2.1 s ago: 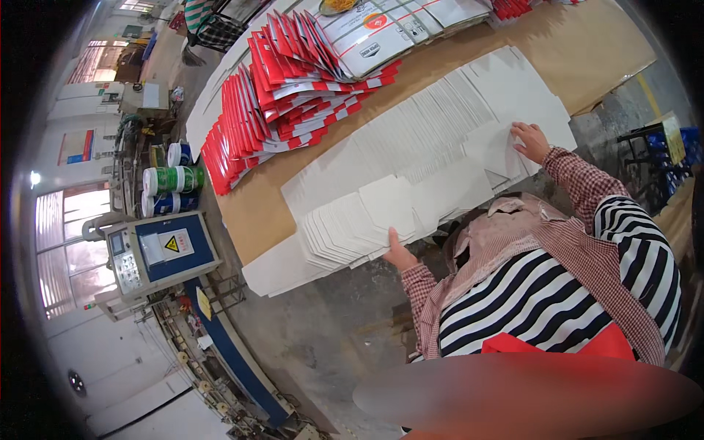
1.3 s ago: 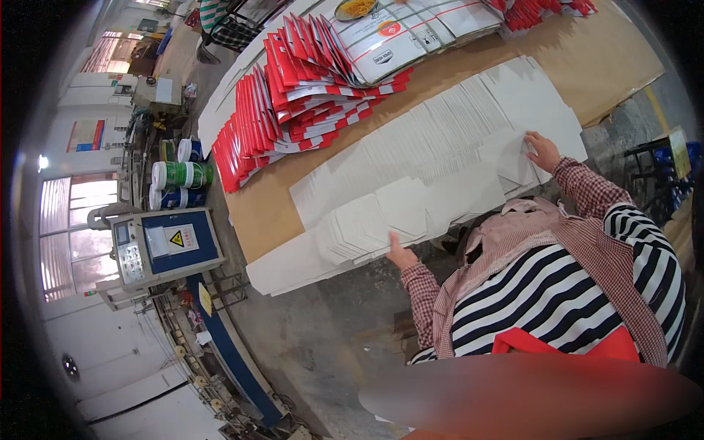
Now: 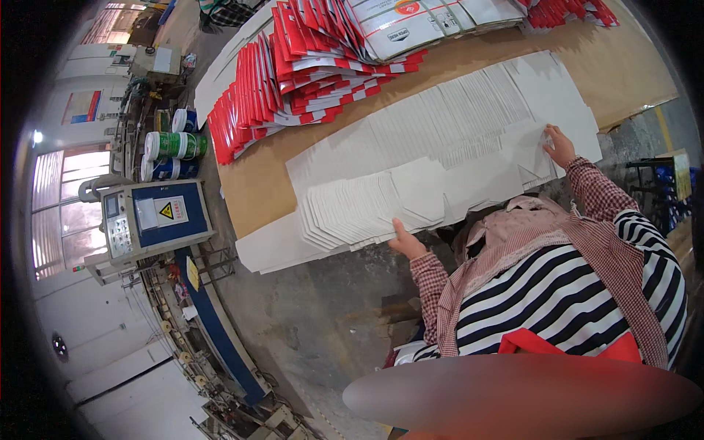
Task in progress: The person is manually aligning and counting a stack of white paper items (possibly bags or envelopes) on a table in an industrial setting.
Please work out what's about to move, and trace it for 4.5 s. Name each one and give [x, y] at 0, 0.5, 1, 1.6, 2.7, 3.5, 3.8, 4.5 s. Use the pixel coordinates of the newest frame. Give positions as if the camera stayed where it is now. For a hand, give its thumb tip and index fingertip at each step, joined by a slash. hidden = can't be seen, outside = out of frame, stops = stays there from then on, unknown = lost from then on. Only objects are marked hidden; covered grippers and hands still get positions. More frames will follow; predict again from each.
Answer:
fanned stack of white paper cards: [374, 205] [371, 210] [377, 208] [384, 205] [372, 202] [361, 206] [345, 211] [347, 212]
left hand: [392, 222]/[395, 229] [393, 226]/[397, 232] [398, 225]/[406, 233] [390, 227]/[401, 237] [393, 223]/[409, 233] [398, 237]/[405, 229] [364, 229]/[347, 227] [373, 225]/[347, 222]
right hand: [547, 147]/[547, 132] [549, 145]/[549, 130] [552, 142]/[554, 126] [552, 142]/[553, 124] [560, 121]/[563, 101] [405, 151]/[394, 142] [345, 189]/[334, 188] [345, 194]/[358, 182]

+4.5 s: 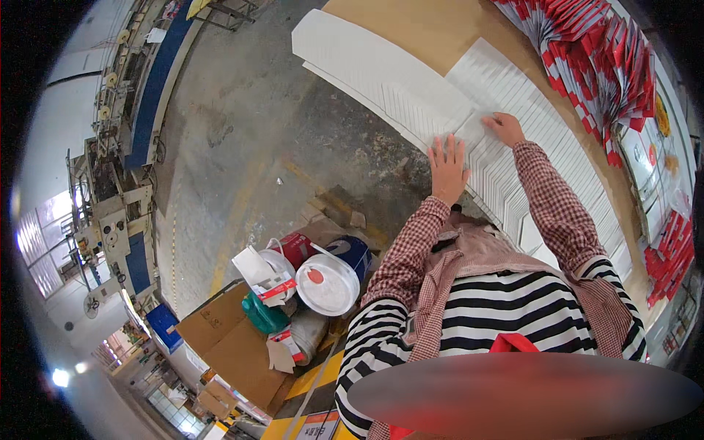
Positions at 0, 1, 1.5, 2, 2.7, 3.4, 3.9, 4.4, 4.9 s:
fanned stack of white paper cards: [453, 123] [455, 125] [453, 125] [455, 125] [453, 127] [460, 128] [462, 134] stops
left hand: [470, 169]/[461, 140] [468, 165]/[457, 139] [466, 164]/[454, 138] [466, 165]/[458, 139] [468, 170]/[457, 145] [470, 172]/[461, 143] [479, 181]/[467, 153] stops
right hand: [483, 120]/[496, 127] [484, 117]/[491, 118] [487, 120]/[491, 124] [484, 127]/[493, 121] [495, 124]/[504, 132] [492, 128]/[502, 133] stops

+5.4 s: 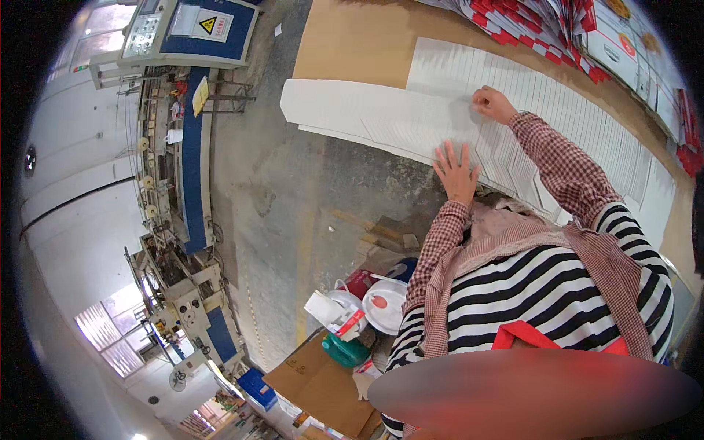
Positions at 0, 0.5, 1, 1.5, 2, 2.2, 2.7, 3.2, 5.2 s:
fanned stack of white paper cards: [449, 126] [451, 129] [453, 127] [453, 131] [454, 133] [455, 133] [459, 138] [485, 148] [514, 154]
left hand: [478, 165]/[463, 142] [477, 165]/[463, 142] [478, 165]/[467, 143] [477, 166]/[467, 143] [487, 171]/[472, 149] [485, 171]/[471, 148] [486, 170]/[472, 147] [468, 142]/[485, 147] [526, 190]/[514, 182]
right hand: [477, 107]/[479, 104] [477, 116]/[483, 114] [481, 117]/[482, 112] [482, 119]/[489, 117] [486, 120]/[488, 114] [495, 121]/[502, 120] [492, 121]/[501, 122] [522, 138]/[524, 128] [631, 233]/[632, 232]

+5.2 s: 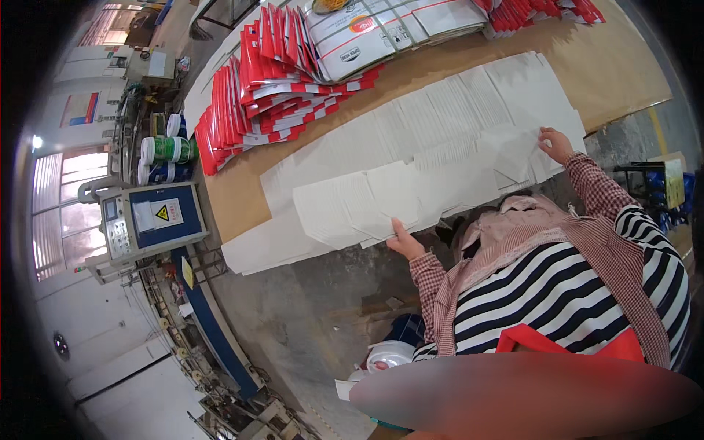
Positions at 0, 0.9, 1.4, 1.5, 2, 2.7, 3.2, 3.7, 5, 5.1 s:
fanned stack of white paper cards: [365, 205] [359, 209] [368, 206] [366, 208] [368, 208] [369, 204] [371, 203] [380, 205] [334, 222] [332, 222]
left hand: [395, 222]/[388, 222] [383, 225]/[382, 222] [376, 228]/[384, 223] [380, 226]/[386, 224] [383, 226]/[387, 226] [378, 224]/[393, 233] [379, 225]/[391, 230] [382, 227]/[390, 220] [327, 245]/[335, 235] [328, 241]/[335, 236]
right hand: [541, 145]/[543, 142] [539, 146]/[541, 145] [540, 146]/[543, 144] [539, 145]/[542, 144] [542, 144]/[545, 143] [546, 142]/[550, 141] [547, 142]/[551, 141] [551, 135]/[554, 132] [514, 170]/[507, 177] [516, 171]/[509, 175]

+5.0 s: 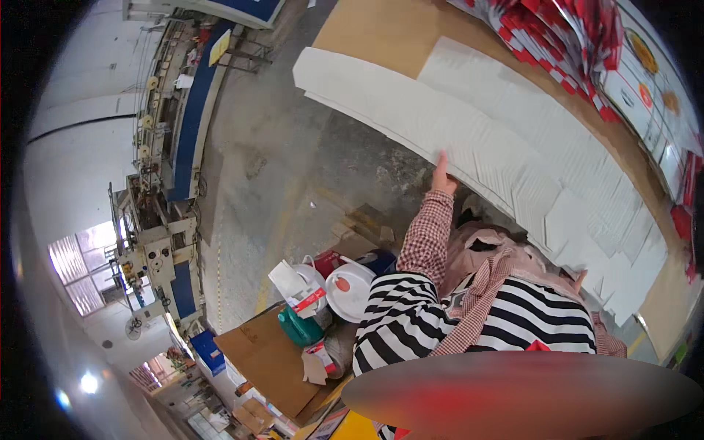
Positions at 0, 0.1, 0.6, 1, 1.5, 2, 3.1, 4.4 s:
fanned stack of white paper cards: [468, 141] [467, 140] [460, 133] [455, 132] [467, 135] [464, 138] [464, 141] [453, 138]
left hand: [442, 151]/[450, 149] [449, 151]/[451, 149] [439, 145]/[438, 148] [429, 135]/[429, 140] [430, 132]/[433, 133] [424, 130]/[430, 131] [450, 180]/[443, 165] [477, 194]/[468, 163]
right hand: [588, 270]/[578, 265] [581, 267]/[574, 262] [578, 266]/[572, 262] [570, 263]/[563, 257] [569, 263]/[564, 257] [567, 260]/[563, 255] [502, 135]/[499, 127] [492, 132]/[490, 120]

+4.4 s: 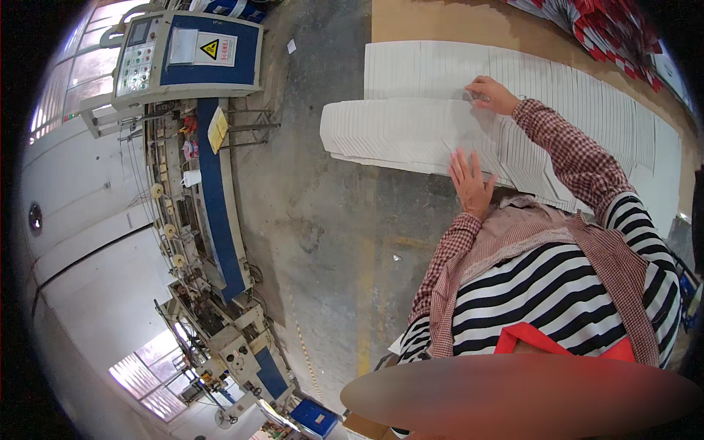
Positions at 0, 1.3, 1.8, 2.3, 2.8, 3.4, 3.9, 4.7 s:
fanned stack of white paper cards: [445, 134] [426, 138] [445, 134] stops
left hand: [496, 175]/[472, 151] [388, 181]/[403, 158] [498, 183]/[483, 161] [502, 173]/[482, 148] [498, 173]/[478, 150] unknown
right hand: [478, 107]/[470, 96] [409, 101]/[407, 87] [504, 126]/[496, 118] [501, 115]/[509, 109] [495, 112]/[496, 107] [490, 118]/[484, 108] [488, 120]/[493, 112] [493, 123]/[503, 112]

